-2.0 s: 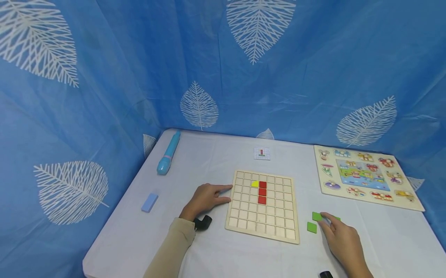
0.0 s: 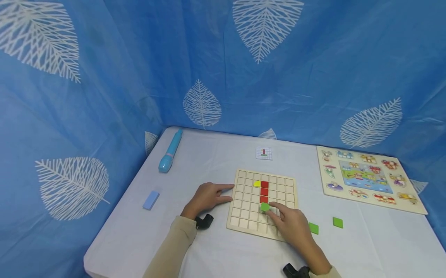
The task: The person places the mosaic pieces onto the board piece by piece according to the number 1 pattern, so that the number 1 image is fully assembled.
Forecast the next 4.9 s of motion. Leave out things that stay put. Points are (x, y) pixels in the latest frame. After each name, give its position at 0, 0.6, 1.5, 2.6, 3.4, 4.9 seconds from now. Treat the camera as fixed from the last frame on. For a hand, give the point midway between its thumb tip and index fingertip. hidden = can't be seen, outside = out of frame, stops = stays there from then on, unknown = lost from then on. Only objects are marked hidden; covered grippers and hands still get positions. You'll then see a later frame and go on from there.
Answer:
green square tile: (265, 208) (255, 207) stops
green square tile: (314, 229) (314, 229) (314, 229) (314, 229) (314, 229) (295, 217)
right hand: (269, 209) (259, 209) (261, 208) (308, 227) (321, 230) (299, 218)

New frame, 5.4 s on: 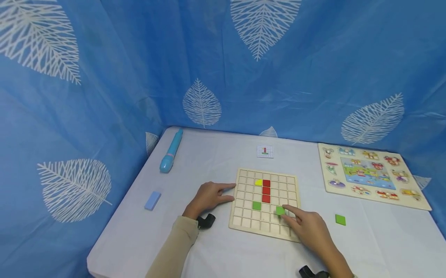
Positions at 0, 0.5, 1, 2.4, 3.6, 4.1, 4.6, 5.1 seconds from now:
green square tile: (280, 211) (268, 208) stops
green square tile: (340, 219) (340, 219) (340, 219) (340, 219) (340, 219) (341, 218) (340, 218) (333, 214)
right hand: (283, 212) (272, 211) (269, 209) (299, 207) (353, 221) (351, 222) (350, 222) (342, 217)

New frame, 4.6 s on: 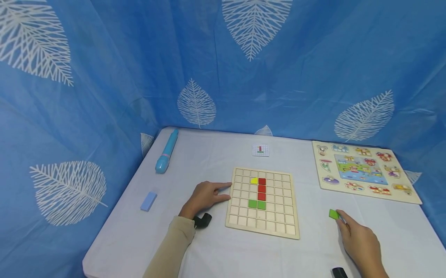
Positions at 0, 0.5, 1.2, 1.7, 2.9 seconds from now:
green square tile: (334, 214) (327, 210) (295, 202) (278, 204) (270, 206)
right hand: (344, 217) (336, 213) (302, 203) (284, 204) (274, 207)

